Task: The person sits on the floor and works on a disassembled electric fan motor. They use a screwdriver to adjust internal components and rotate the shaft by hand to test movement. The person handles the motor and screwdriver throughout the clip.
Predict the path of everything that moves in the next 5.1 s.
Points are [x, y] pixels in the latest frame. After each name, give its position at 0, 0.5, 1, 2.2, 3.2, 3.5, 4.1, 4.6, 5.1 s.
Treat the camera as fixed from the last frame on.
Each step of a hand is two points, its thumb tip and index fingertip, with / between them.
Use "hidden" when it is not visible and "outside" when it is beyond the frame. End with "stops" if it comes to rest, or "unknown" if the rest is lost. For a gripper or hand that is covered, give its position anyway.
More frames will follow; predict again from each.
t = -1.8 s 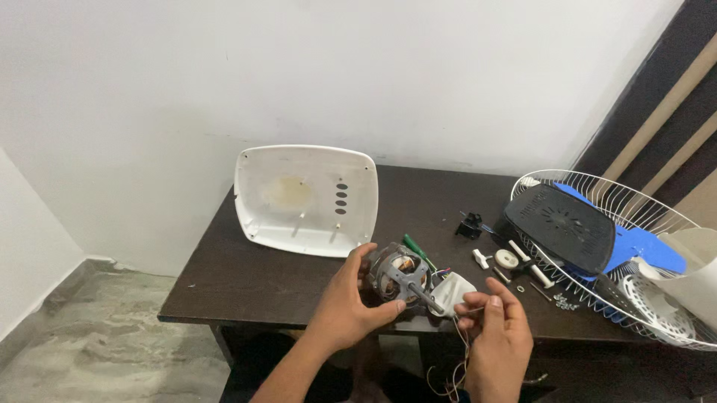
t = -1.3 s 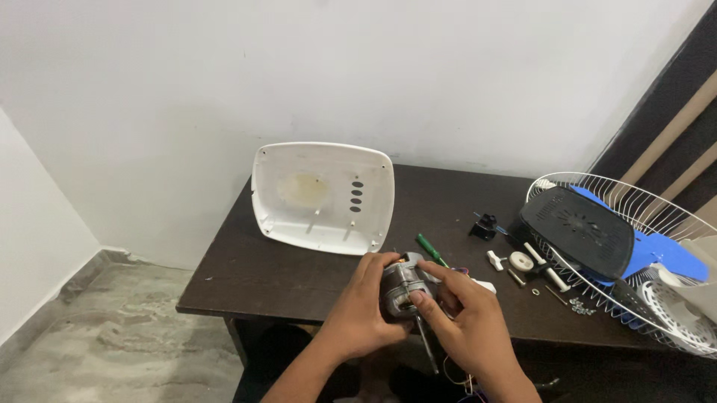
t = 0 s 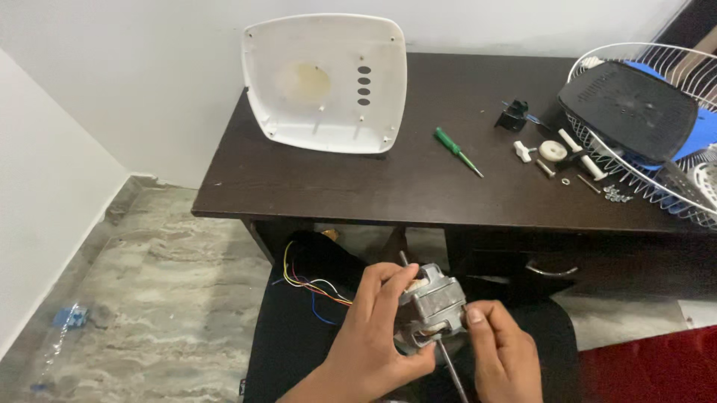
grey metal fan motor with shaft and wires: [432, 307] [416, 316] stops
left hand: [431, 349]/[413, 268] [416, 353]/[395, 281] [412, 352]/[396, 284] stops
right hand: [478, 313]/[466, 324] [454, 322]/[440, 337] [444, 324]/[439, 336] [443, 318]/[443, 326] [446, 318]/[434, 333] [447, 316]/[438, 334] [444, 316]/[437, 329] [447, 313]/[438, 332] [441, 320]/[441, 332]

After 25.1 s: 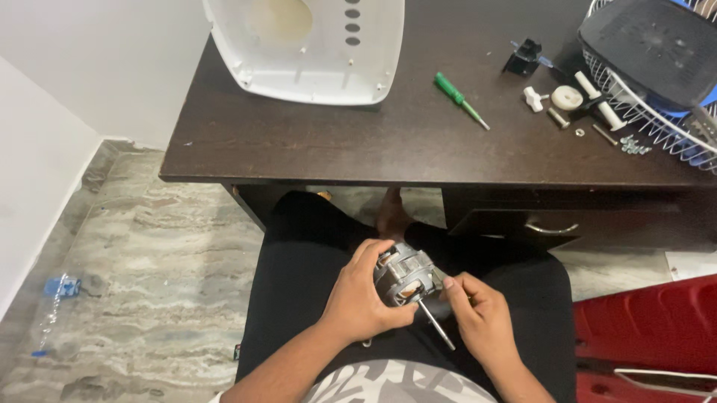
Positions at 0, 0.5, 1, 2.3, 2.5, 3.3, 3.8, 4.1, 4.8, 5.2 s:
grey metal fan motor with shaft and wires: [403, 276] [404, 279] [403, 277] [393, 269] [391, 268] [410, 284] [426, 284] [424, 286] [431, 262] [446, 259]
long thin metal bolt: [441, 274] [441, 279] [439, 284] [536, 159] [523, 135] stops
left hand: [412, 312]/[392, 248] [413, 313]/[394, 246] [412, 310]/[390, 245] [374, 258]/[391, 251] [365, 254]/[385, 251] [394, 276]/[419, 256] [419, 284]/[431, 253] [420, 287]/[393, 244] [416, 298]/[408, 241] [452, 305]/[432, 233]
right hand: [448, 284]/[446, 303] [448, 282]/[439, 303] [439, 292]/[450, 293] [540, 174]/[550, 167] [526, 145]/[540, 139] [458, 269]/[431, 288] [467, 292]/[417, 288] [467, 291]/[420, 284] [463, 260]/[433, 258] [466, 262]/[441, 249]

